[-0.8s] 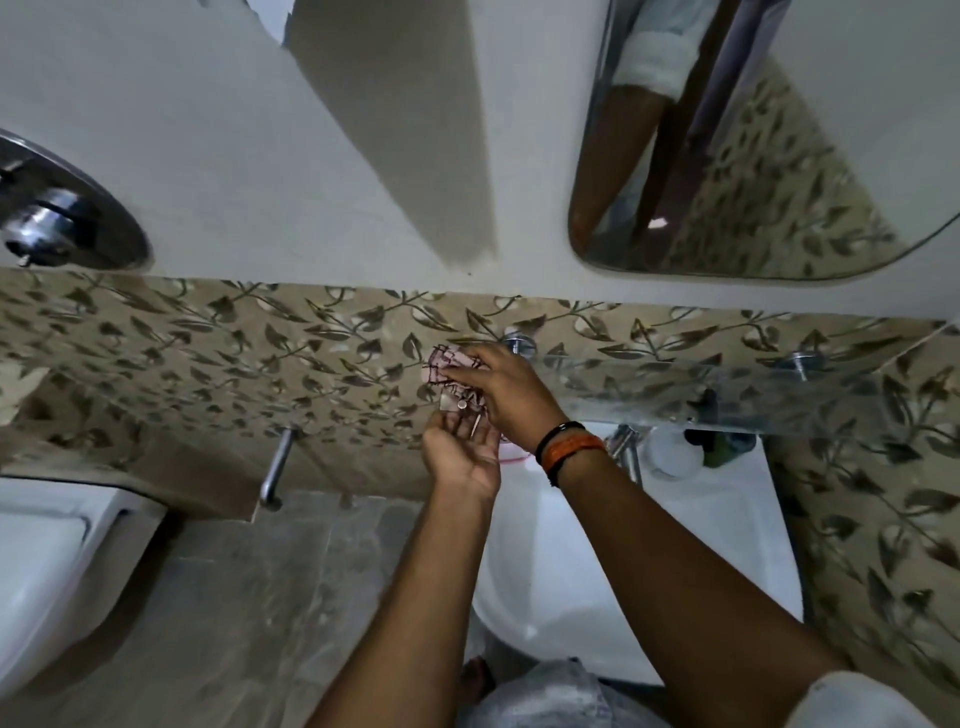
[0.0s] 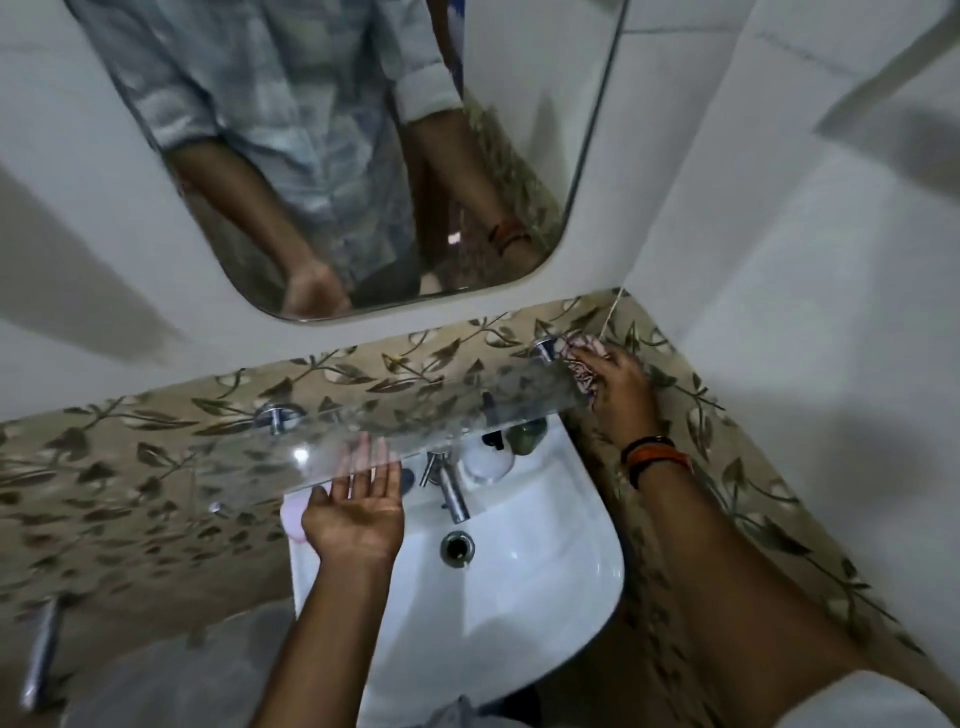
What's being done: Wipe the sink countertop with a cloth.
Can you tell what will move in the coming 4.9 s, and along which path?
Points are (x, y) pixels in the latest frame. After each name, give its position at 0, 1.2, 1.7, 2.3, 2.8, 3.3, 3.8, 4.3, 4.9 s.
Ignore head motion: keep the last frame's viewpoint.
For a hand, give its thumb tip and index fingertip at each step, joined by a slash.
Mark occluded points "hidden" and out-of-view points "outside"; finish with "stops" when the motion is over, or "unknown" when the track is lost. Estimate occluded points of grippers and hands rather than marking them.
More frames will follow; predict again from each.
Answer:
checkered cloth: (582, 360) (214, 467) (468, 387) (587, 365) (576, 480) (551, 461) (551, 469) (550, 447) (550, 447)
green liquid soap bottle: (525, 435) (525, 435) (525, 435) (525, 435) (525, 435) (525, 435) (525, 435) (526, 437) (564, 456)
left hand: (327, 484)/(357, 446) (220, 529)/(246, 489) (271, 515)/(295, 470) (344, 499)/(374, 466) (408, 500)/(431, 475) (468, 477)/(474, 466) (468, 497)/(471, 488) (423, 528)/(431, 514) (430, 518)/(441, 506)
right hand: (603, 382)/(578, 348) (270, 466)/(194, 465) (500, 408)/(458, 376) (604, 376)/(583, 346) (597, 469)/(595, 445) (557, 437)/(553, 424) (547, 418)/(542, 432) (521, 457)/(534, 419) (544, 472)/(562, 441)

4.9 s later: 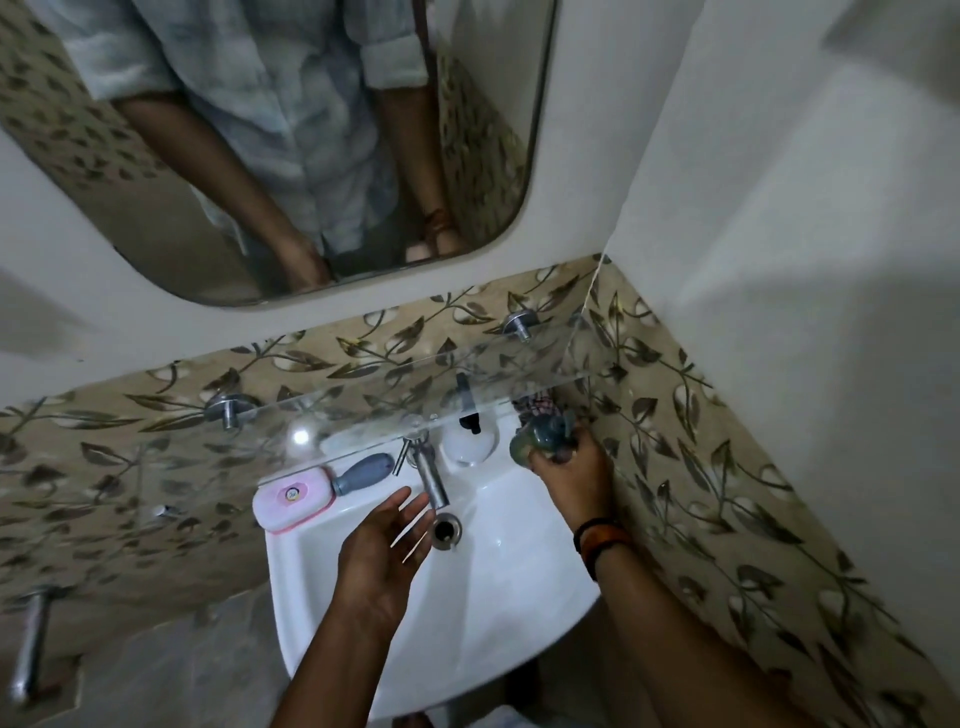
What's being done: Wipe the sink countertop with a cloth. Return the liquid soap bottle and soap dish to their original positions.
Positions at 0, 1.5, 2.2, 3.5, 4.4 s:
green liquid soap bottle: (543, 438) (553, 324) stops
pink soap dish: (293, 498) (301, 496) (269, 583) (212, 452) (234, 449)
small blue-grey bottle: (363, 474) (363, 474) (368, 471) (335, 377) (314, 406)
left hand: (400, 510)/(412, 496) (302, 551)/(283, 497) (287, 616)/(235, 567) (213, 492)/(210, 412) (254, 484)/(229, 406)
right hand: (522, 456)/(541, 423) (491, 428)/(477, 409) (375, 525)/(352, 492) (328, 384)/(327, 343) (316, 417)/(301, 378)

